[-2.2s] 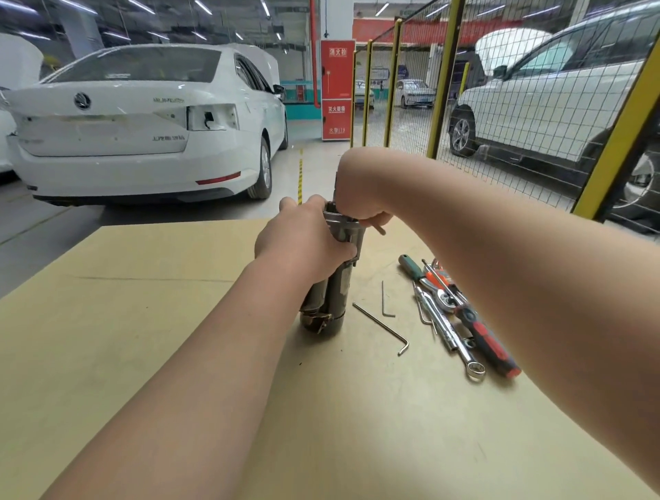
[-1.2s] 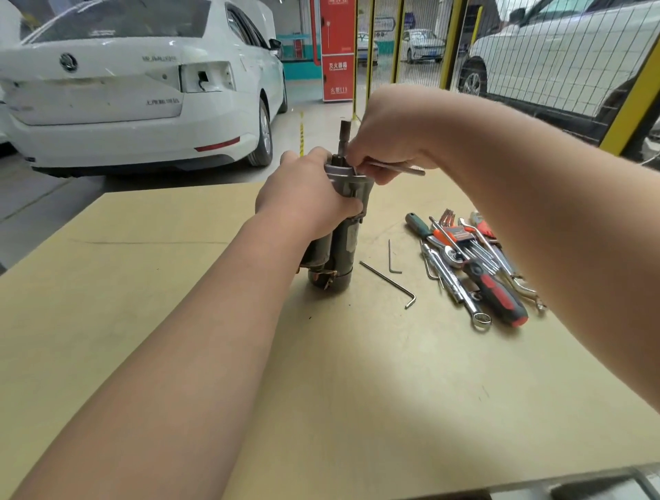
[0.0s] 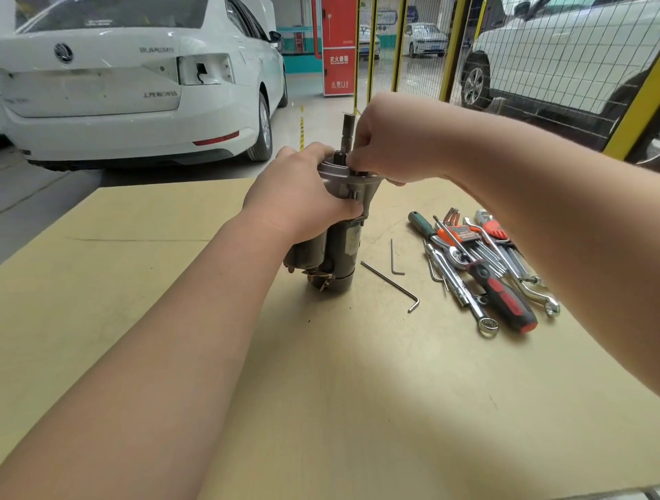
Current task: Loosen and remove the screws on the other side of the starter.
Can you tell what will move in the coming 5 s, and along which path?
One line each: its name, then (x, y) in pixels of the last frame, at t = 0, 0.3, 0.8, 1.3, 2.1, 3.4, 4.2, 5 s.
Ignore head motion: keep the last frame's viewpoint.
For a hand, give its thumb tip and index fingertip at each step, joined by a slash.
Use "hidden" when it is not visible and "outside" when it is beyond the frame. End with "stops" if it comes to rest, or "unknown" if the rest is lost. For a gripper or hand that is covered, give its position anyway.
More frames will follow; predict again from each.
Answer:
thick silver hex key: (420, 181) (418, 182) (416, 184) (393, 177) (400, 183) (419, 171) (410, 179) (406, 176)
left hand: (361, 200)/(337, 143) (362, 202)/(347, 146) (365, 201)/(342, 145) (362, 199)/(332, 153) (358, 201)/(346, 146) (358, 204)/(341, 156) (361, 198)/(335, 146) (356, 200)/(315, 161)
right hand: (357, 156)/(374, 175) (346, 161)/(356, 172) (373, 161)/(375, 173) (362, 147)/(374, 167) (359, 158)/(369, 172) (333, 162)/(345, 172) (364, 168)/(366, 166) (360, 149)/(360, 163)

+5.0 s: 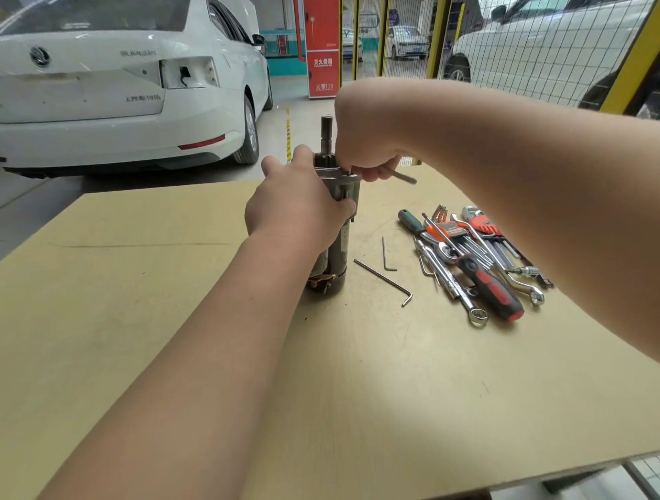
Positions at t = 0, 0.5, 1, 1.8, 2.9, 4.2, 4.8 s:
thick silver hex key: (397, 174) (405, 164) (408, 167) (391, 181) hidden (424, 162) (375, 173)
left hand: (349, 199)/(307, 162) (349, 199)/(307, 161) (351, 200)/(309, 161) (347, 192)/(315, 157) (340, 203)/(329, 162) (351, 198)/(332, 156) (353, 192)/(323, 154)
right hand: (352, 149)/(353, 163) (347, 153)/(354, 168) (344, 156)/(347, 168) (353, 155)/(363, 173) (327, 163)/(337, 169) (343, 164)/(359, 173) (350, 145)/(358, 160)

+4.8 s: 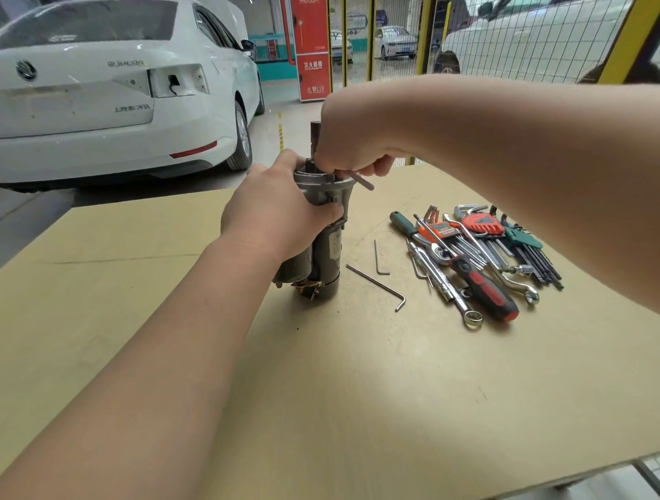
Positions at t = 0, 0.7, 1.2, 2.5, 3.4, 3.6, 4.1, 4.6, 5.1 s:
starter motor: (320, 237) (312, 238) (318, 239) (309, 266) (257, 251) (267, 250) (287, 254) (287, 250) (294, 250)
thick silver hex key: (359, 179) (345, 191) (359, 190) (415, 229) (419, 295) (430, 306) stops
long slim silver hex key: (377, 285) (377, 285) (377, 285) (377, 285) (377, 285) (377, 285) (370, 260) (359, 275) (349, 289)
left hand: (339, 199)/(307, 161) (336, 208)/(310, 165) (339, 207)/(305, 166) (338, 236)/(322, 186) (264, 256)/(239, 185) (278, 258)/(262, 187) (313, 231)/(296, 171) (318, 217)/(293, 165) (325, 218)/(300, 164)
right hand: (333, 152)/(342, 167) (334, 159)/(350, 177) (331, 162)/(350, 174) (312, 189)/(348, 199) (395, 252)/(405, 269) (377, 260)/(392, 263) (379, 259)/(377, 261) (360, 286)/(358, 290) (433, 269)/(419, 263)

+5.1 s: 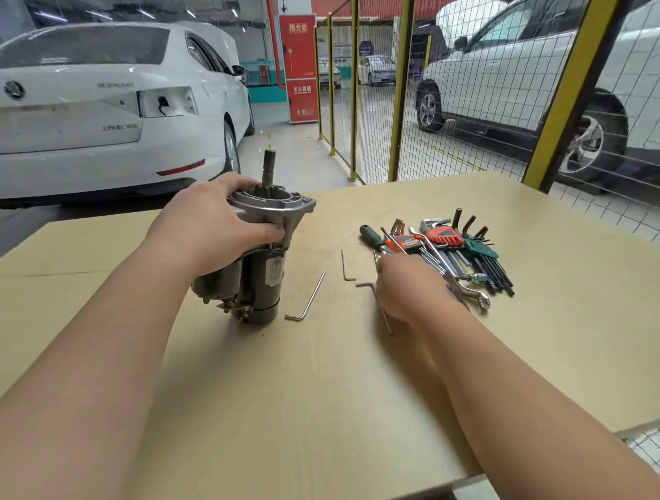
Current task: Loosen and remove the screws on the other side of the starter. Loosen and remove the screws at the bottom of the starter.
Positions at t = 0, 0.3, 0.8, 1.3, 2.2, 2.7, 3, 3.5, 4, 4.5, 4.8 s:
starter motor: (256, 258) (249, 259) (236, 260) (197, 268) (238, 280) (219, 274) (182, 263) (141, 288) (199, 296) (230, 308) (253, 304)
long slim silver hex key: (312, 296) (312, 296) (292, 323) (305, 320) (310, 319) (310, 319) (327, 281) (287, 362) stops
left hand: (284, 227)/(262, 178) (277, 225)/(256, 178) (260, 238)/(238, 182) (218, 314)/(145, 226) (254, 308)/(182, 236) (240, 305)/(175, 242) (211, 288)/(138, 235) (110, 272)/(101, 262) (169, 281)/(166, 273) (206, 287)/(219, 285) (191, 287)/(158, 331)
right hand: (394, 277)/(382, 272) (383, 273)/(380, 266) (296, 310)/(297, 310) (309, 298)/(299, 291) (317, 283)/(301, 289) (310, 286)/(297, 288) (308, 312)/(297, 315) (282, 341)/(278, 346) (272, 300)/(283, 253) (264, 345)/(264, 281) (295, 304)/(278, 247)

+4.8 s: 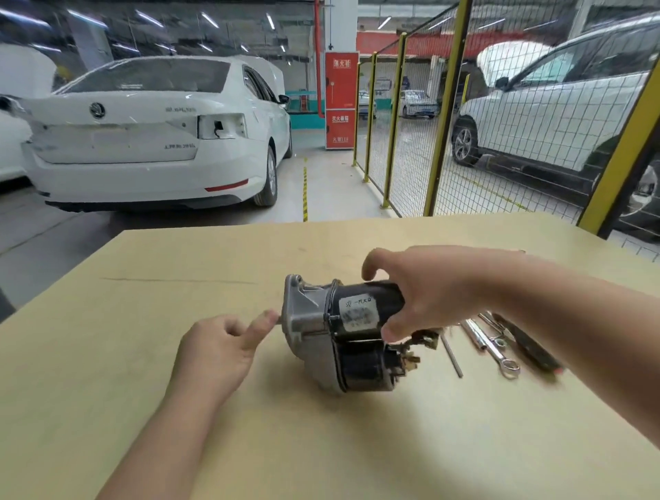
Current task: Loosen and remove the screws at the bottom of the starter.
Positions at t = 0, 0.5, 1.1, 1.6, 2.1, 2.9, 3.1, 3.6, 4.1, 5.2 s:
starter motor: (349, 332) (321, 312) (342, 302) (351, 293) (346, 307) stops
thick silver hex key: (452, 355) (452, 355) (452, 355) (452, 355) (452, 355) (421, 327) (407, 312) (390, 320) (395, 322) (481, 271)
long dark screw: hidden hidden (343, 365) (351, 381) (349, 364) (357, 330) (365, 331) (363, 328) (363, 326) (451, 324)
left hand: (278, 307)/(243, 346) (300, 341)/(315, 313) (324, 369)/(337, 343) (359, 369)/(354, 370) (351, 359)/(355, 361) (351, 327)/(358, 336) (359, 334)/(368, 335) (358, 327)/(371, 334) (357, 327)/(370, 334) (391, 291)/(397, 270)
right hand: (381, 335)/(361, 277) (386, 298)/(350, 256) (389, 275)/(355, 241) (376, 279)/(370, 263) (436, 281)/(427, 286) (429, 317)/(434, 326) (401, 304)/(401, 308) (384, 316)/(371, 316) (388, 312)/(376, 308) (474, 266)/(457, 276)

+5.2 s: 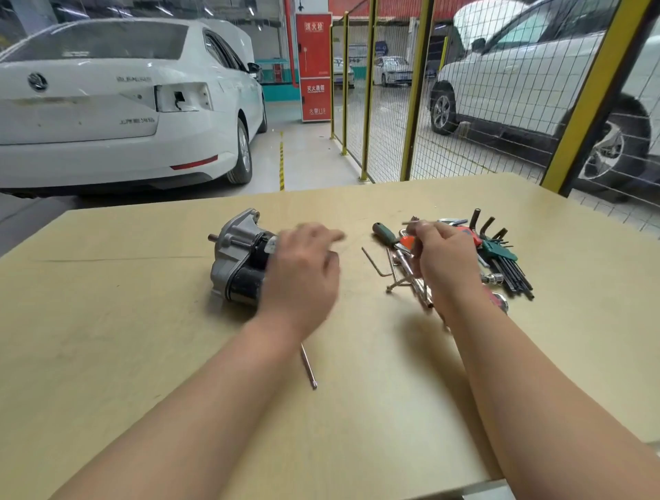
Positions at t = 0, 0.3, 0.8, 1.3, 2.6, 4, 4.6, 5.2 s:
starter motor: (245, 262) (272, 265) (260, 277) (246, 295) (252, 227) (260, 261) (241, 258) (229, 260)
thick silver hex key: (415, 224) hidden hidden hidden (316, 172) (352, 216) (391, 202) (397, 196)
left hand: (332, 253)/(339, 231) (250, 238)/(234, 254) (233, 250)/(237, 242) (201, 301)/(181, 332) (292, 163)/(297, 185) (321, 233)/(309, 192) (313, 245)/(322, 195) (314, 245)/(317, 198)
right hand: (420, 223)/(403, 235) (375, 239)/(378, 256) (316, 268)/(333, 260) (331, 253)/(327, 261) (325, 171)/(311, 180) (313, 180)/(329, 205) (308, 191)/(319, 204) (304, 196)/(321, 206)

